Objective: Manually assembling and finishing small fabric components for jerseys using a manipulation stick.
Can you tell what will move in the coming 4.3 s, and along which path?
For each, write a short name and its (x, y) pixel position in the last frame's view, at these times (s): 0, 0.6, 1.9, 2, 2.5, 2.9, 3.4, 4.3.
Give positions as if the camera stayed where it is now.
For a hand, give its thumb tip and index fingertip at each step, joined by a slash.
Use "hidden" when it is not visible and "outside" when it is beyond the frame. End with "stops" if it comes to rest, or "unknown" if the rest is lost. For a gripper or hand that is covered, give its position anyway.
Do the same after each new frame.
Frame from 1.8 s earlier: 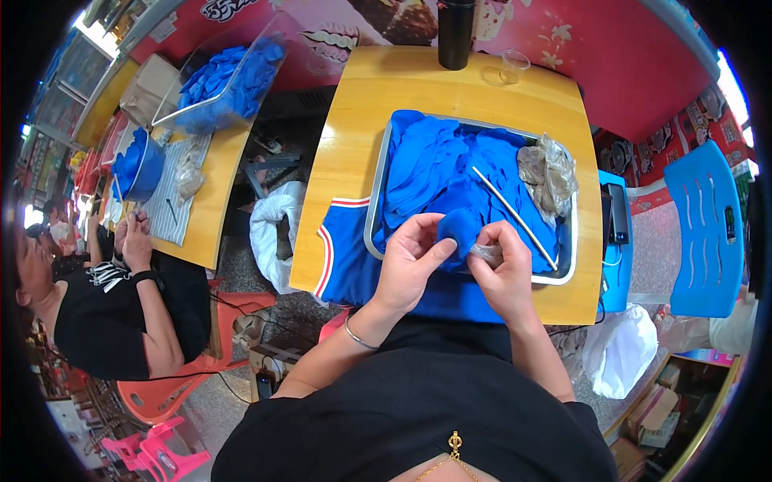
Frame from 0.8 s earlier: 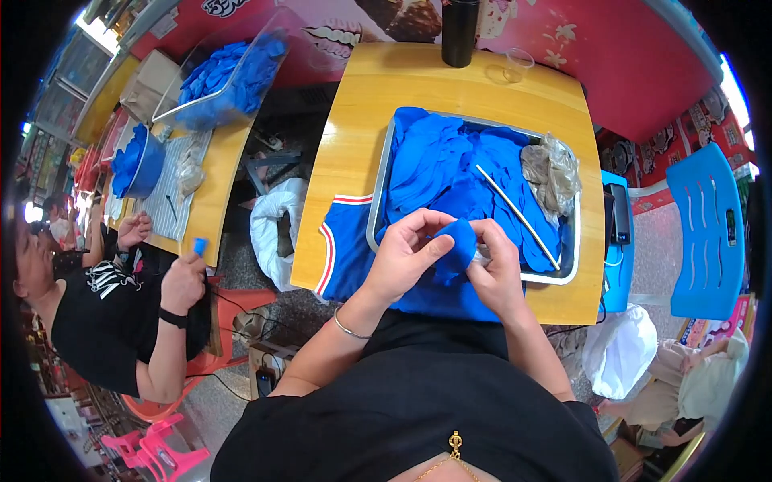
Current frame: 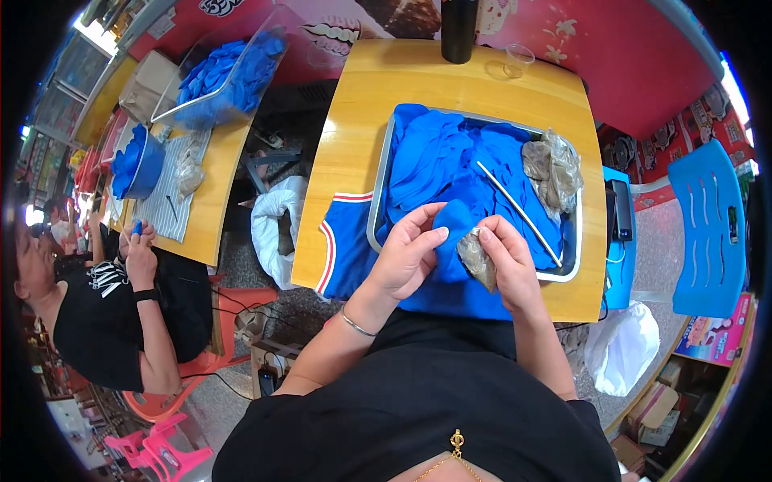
small blue fabric pouch: (451, 231) (447, 232) (454, 241) (458, 240) (458, 245) (466, 252) (454, 264) (433, 296)
small clear packet of brown filler: (476, 258) (466, 259) (475, 253) (476, 256) (478, 268) (480, 278) (483, 292) (464, 302)
left hand: (450, 224)/(454, 203) (443, 229)/(445, 199) (451, 230)/(451, 219) (458, 234)/(454, 220) (458, 239)/(454, 225) (463, 240)/(460, 236) (453, 246)/(451, 244) (434, 304)/(448, 284)
right hand: (484, 229)/(478, 235) (478, 231)/(477, 233) (462, 246)/(462, 227) (462, 243)/(461, 229) (461, 237)/(465, 225) (469, 248)/(472, 233) (491, 305)/(486, 240) (471, 301)/(467, 302)

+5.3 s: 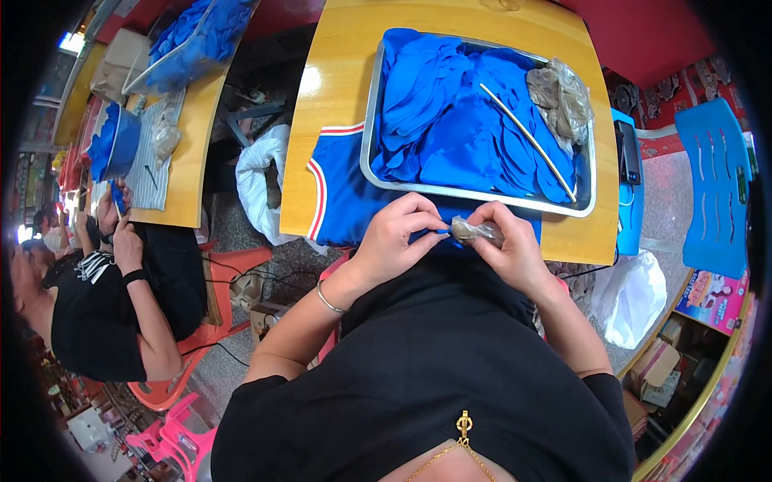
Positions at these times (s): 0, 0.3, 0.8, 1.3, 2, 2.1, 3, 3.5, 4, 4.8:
small blue fabric pouch: (437, 233) (440, 227) (441, 232) (438, 229) (435, 225) (435, 226) (458, 224) (461, 224) (455, 223) (458, 218)
small clear packet of brown filler: (474, 231) (475, 232) (472, 232) (462, 236) (454, 236) (453, 235) (481, 226) (471, 229) (463, 225) hidden
right hand: (475, 236)/(473, 216) (475, 239)/(474, 227) (472, 234)/(475, 223) (473, 238)/(471, 227) (466, 240)/(463, 232) (466, 239)/(465, 232) (484, 233)/(484, 208) (484, 231)/(481, 224) (472, 228)/(473, 221) (473, 232)/(470, 226)

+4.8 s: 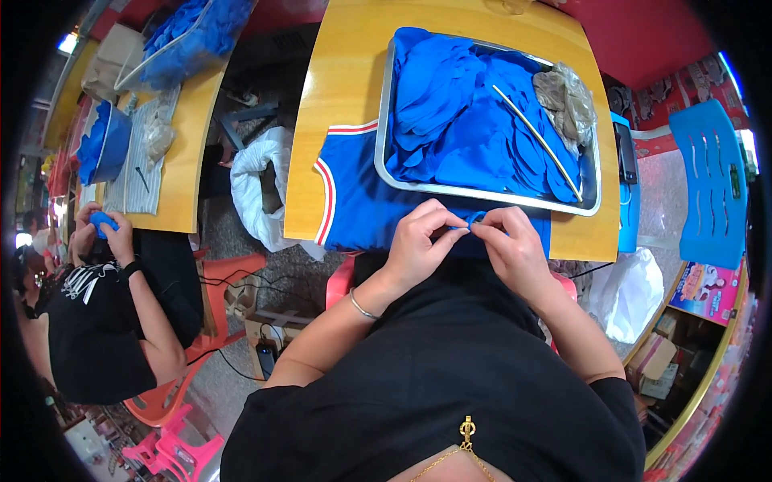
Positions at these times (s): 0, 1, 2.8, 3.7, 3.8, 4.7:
small blue fabric pouch: (474, 219) (486, 226) (697, 178) (512, 108) (512, 110) (518, 117)
small clear packet of brown filler: hidden hidden (678, 132) (534, 108) (535, 107) hidden
left hand: (465, 228)/(464, 223) (478, 237)/(481, 229) (433, 79)/(512, 81) (515, 118)/(499, 62) (515, 120)/(501, 68) (523, 131)/(500, 89)
right hand: (490, 233)/(487, 227) (505, 237)/(505, 226) (630, 134)/(619, 84) (542, 133)/(543, 105) (542, 133)/(545, 108) (531, 141)/(543, 82)

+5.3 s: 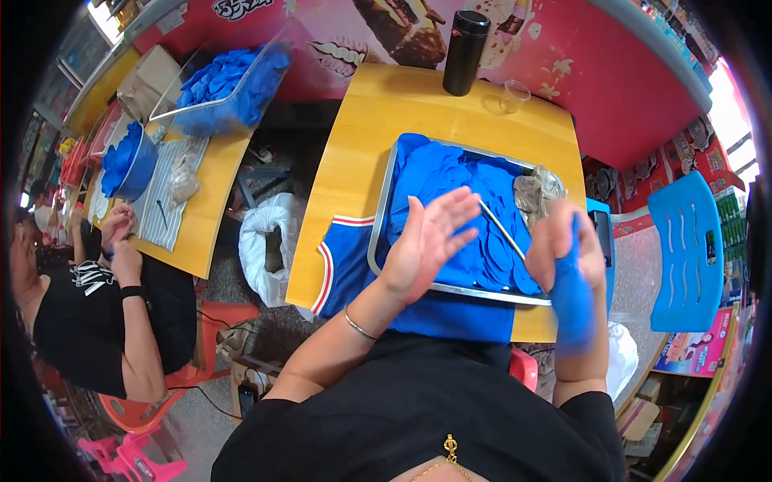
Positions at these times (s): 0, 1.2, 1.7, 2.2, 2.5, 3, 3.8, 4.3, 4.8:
small blue fabric pouch: (573, 295) (458, 225) (543, 299) (451, 241) (455, 255) (465, 253) (471, 257) (472, 246) (481, 259)
small clear packet of brown filler: hidden (479, 221) (476, 229) (473, 238) (471, 244) hidden hidden hidden hidden
left hand: (426, 197)/(473, 190) (461, 230)/(471, 222) (408, 205)/(482, 206) (462, 247)/(462, 213) (471, 259)/(467, 231) (480, 263)/(477, 235) (482, 263)/(485, 242) (481, 252)/(483, 233) (490, 263)/(486, 243)
right hand: (523, 262)/(521, 234) (478, 239)/(485, 217) (505, 248)/(512, 237) (482, 238)/(466, 224) (490, 250)/(494, 240) (489, 249)/(489, 244) (488, 261)/(494, 252) (493, 256)/(500, 245) (502, 274)/(506, 263)

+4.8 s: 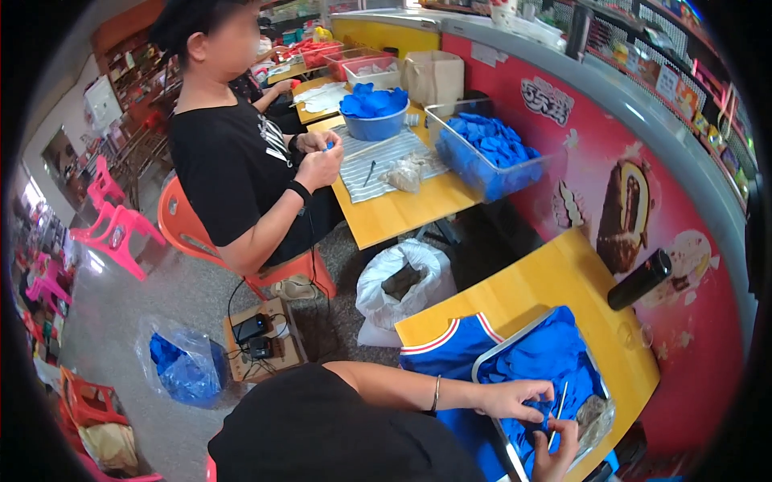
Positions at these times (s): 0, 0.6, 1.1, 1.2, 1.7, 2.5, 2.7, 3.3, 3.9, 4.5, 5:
small blue fabric pouch: (539, 411) (536, 403) (531, 397) (529, 397) (505, 381) (512, 375) (516, 377) (527, 377) (528, 377) (520, 376) (522, 371)
small clear packet of brown filler: hidden hidden (539, 404) (534, 401) (509, 384) hidden hidden hidden hidden hidden hidden
thin wooden stick: (560, 410) (560, 410) (560, 410) (560, 410) (562, 404) (525, 406) (525, 405) (529, 399) (523, 407) stops
left hand: (542, 417)/(551, 403) (535, 403)/(542, 393) (529, 389)/(535, 386) (530, 379)/(536, 379) (520, 355)/(531, 368) (525, 349)/(537, 360) (529, 353)/(541, 356) (535, 358)/(545, 354) (537, 363)/(549, 353) (533, 348)/(549, 353) (532, 356)/(543, 341)
right hand: (540, 430)/(551, 425) (537, 424)/(550, 423) (532, 423)/(548, 415) (535, 423)/(552, 411) (561, 423)/(568, 415) (533, 432)/(539, 423) (528, 430)/(534, 420) (525, 423)/(530, 417) (522, 425)/(523, 418) (528, 421)/(533, 412) (530, 418)/(532, 413)

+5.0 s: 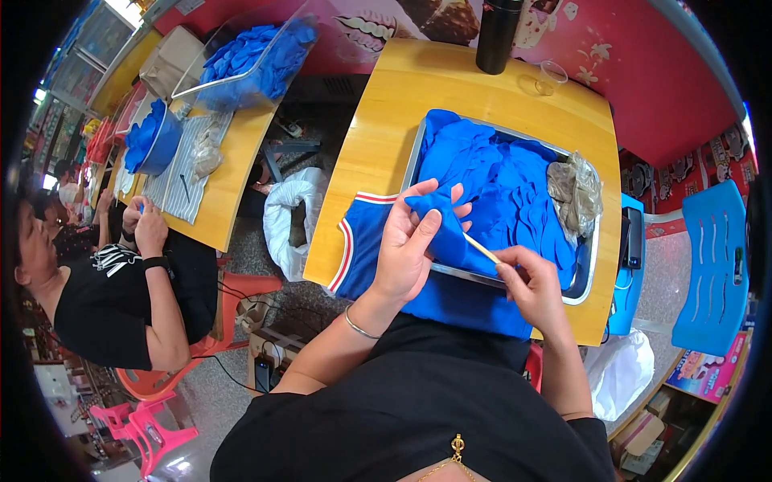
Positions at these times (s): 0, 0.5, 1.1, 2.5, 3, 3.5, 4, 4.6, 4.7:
left hand: (437, 207)/(440, 179) (434, 206)/(453, 183) (451, 213)/(458, 183) (442, 213)/(444, 185) (434, 205)/(441, 191) (436, 205)/(448, 199) (446, 208)/(460, 207) (441, 208)/(447, 183) (435, 206)/(445, 182)
right hand: (506, 262)/(503, 254) (502, 267)/(497, 259) (512, 256)/(512, 245) (504, 264)/(501, 251) (504, 261)/(499, 248) (497, 259)/(493, 248) (501, 263)/(496, 253) (493, 269)/(490, 259) (491, 267)/(488, 258)

